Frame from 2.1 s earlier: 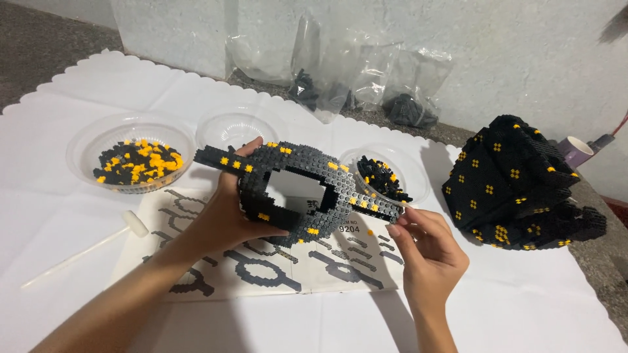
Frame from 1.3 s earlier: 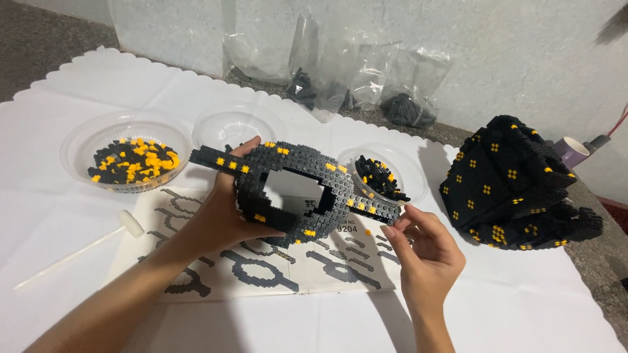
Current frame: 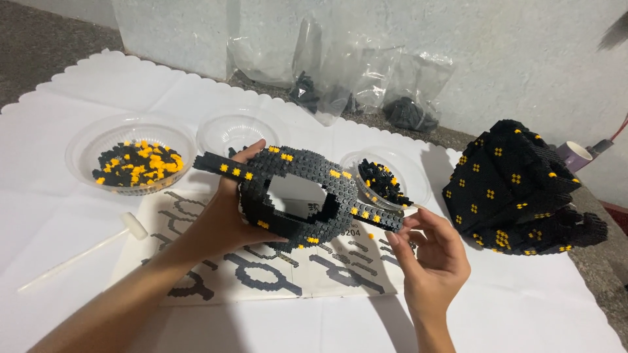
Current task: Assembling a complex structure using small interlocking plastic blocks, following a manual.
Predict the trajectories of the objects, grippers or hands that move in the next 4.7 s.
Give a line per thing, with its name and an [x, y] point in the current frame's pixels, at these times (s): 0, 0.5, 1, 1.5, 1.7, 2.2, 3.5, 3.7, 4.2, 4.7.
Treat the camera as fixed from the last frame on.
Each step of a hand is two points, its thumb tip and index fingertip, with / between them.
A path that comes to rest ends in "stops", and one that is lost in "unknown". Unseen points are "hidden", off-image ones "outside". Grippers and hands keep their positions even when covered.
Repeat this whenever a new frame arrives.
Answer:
right hand: [391, 241]/[419, 210] [391, 240]/[418, 211] [390, 241]/[417, 212] [390, 239]/[416, 211] [390, 240]/[416, 212] [391, 241]/[417, 210] [354, 254]/[370, 231] [340, 257]/[357, 231] [340, 254]/[362, 223] [341, 253]/[362, 221]

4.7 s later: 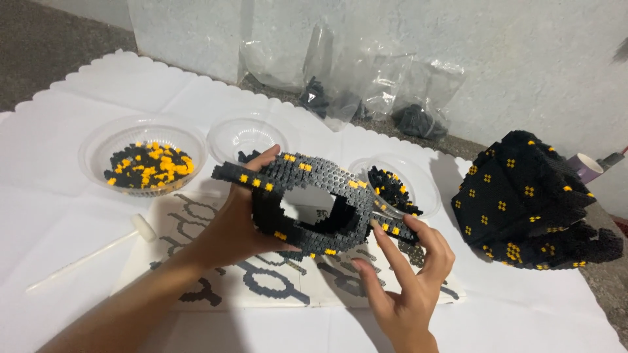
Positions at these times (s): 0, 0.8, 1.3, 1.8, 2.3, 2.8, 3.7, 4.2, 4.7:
right hand: [351, 263]/[373, 231] [352, 262]/[371, 230] [353, 262]/[372, 230] [379, 256]/[389, 242] [376, 255]/[385, 243] [395, 254]/[407, 239] [398, 251]/[409, 236] [397, 249]/[419, 232] [397, 257]/[438, 221]

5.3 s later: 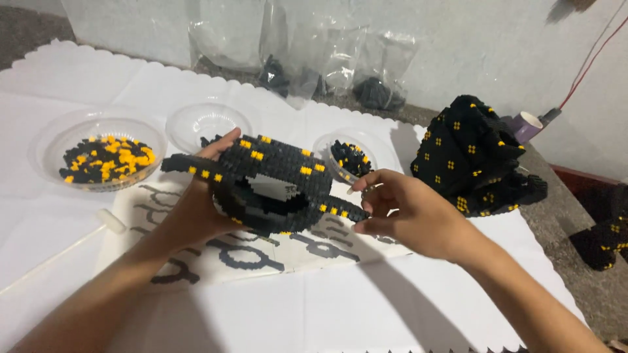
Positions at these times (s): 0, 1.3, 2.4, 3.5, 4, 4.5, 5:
left hand: [258, 225]/[245, 146] [263, 228]/[233, 147] [263, 226]/[234, 146] [266, 226]/[235, 147] [261, 229]/[250, 157] [262, 224]/[242, 151] [256, 233]/[226, 143]
right hand: [361, 230]/[352, 199] [358, 225]/[362, 210] [354, 220]/[355, 204] [352, 212]/[347, 186] [362, 203]/[363, 182] [363, 204]/[356, 181] [332, 220]/[336, 182]

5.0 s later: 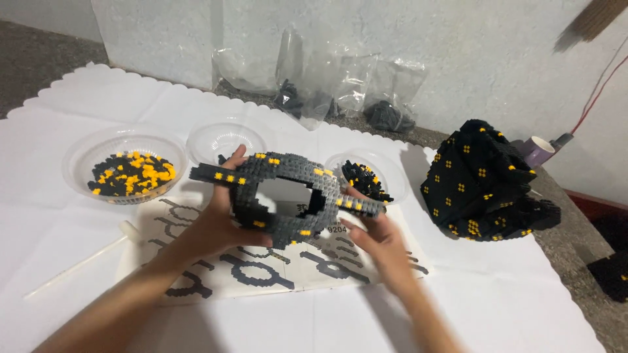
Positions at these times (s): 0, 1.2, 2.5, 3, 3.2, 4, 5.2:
black and yellow block model with two wings: [286, 199] [313, 199] [302, 218] [295, 221] [294, 225] [283, 235] [287, 226]
small white plastic mallet: [102, 248] [102, 248] [102, 248] [102, 248] [102, 248] [102, 248] [184, 151]
left hand: [271, 245]/[246, 159] [252, 276]/[255, 245] unknown
right hand: [344, 234]/[348, 197] [375, 196]/[354, 167] [369, 195]/[341, 182] [362, 198]/[330, 180] [366, 204]/[329, 181] [338, 224]/[334, 177] [325, 200]/[325, 175]

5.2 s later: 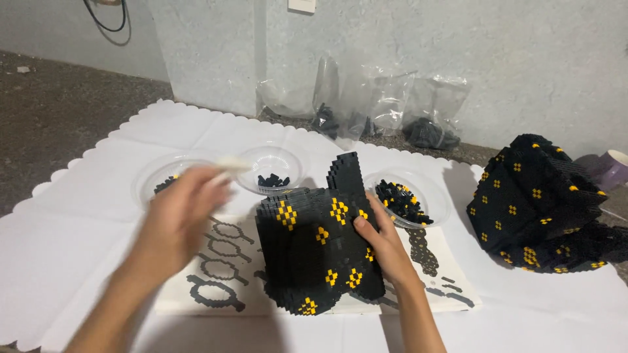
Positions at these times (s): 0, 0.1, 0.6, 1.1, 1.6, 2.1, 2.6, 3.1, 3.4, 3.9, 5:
black and yellow block model with two wings: [319, 245] [320, 245] [331, 227] [332, 222] [317, 230] [319, 229] [316, 235] [317, 232] [316, 232] [318, 234] [311, 225]
small white plastic mallet: [222, 175] [264, 157] [302, 149] [292, 145] [277, 151] [264, 149] [260, 158] [261, 148] [259, 145] [258, 184] [255, 198]
left hand: [212, 186]/[229, 176] [255, 160]/[270, 156] [293, 158]/[310, 154] [280, 157]/[292, 143] [276, 161]/[290, 146] [259, 154]/[274, 145] [256, 153]/[265, 157] [255, 151]/[264, 154] [254, 144]/[262, 147] [243, 182]/[251, 178] [227, 211]/[244, 193]
right hand: [356, 220]/[358, 193] [358, 218]/[363, 194] [341, 203]/[347, 162] [335, 191]/[340, 158] [311, 167]/[318, 146] [315, 167]/[309, 146] [312, 173]/[303, 152] [314, 170]/[304, 149] [312, 170]/[302, 149] [315, 171]/[303, 151] [289, 204]/[290, 160]

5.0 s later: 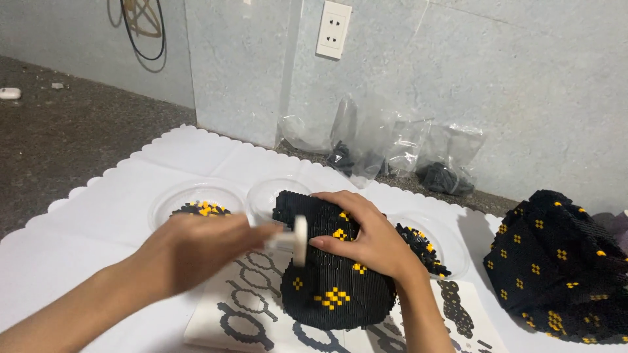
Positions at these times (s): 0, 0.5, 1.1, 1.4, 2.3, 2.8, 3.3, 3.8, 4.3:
black and yellow block model with two wings: [336, 267] [337, 268] [337, 266] [339, 276] [351, 285] [350, 288] [352, 289] stops
small white plastic mallet: [289, 239] [269, 263] [278, 238] [236, 234] hidden hidden hidden hidden hidden
left hand: [254, 246]/[272, 230] [238, 236]/[227, 242] [250, 229]/[243, 231] [219, 239]/[218, 252] [297, 250]/[307, 230] [308, 259]/[316, 228] [312, 278]/[318, 246] [304, 267]/[320, 256] [302, 260]/[314, 255]
right hand: [315, 245]/[316, 199] [317, 247]/[313, 203] [316, 247]/[316, 202] [318, 239]/[320, 205] [326, 271]/[324, 242] [322, 257]/[329, 240] [334, 278]/[338, 258] [332, 276]/[338, 256] [321, 270]/[333, 230]

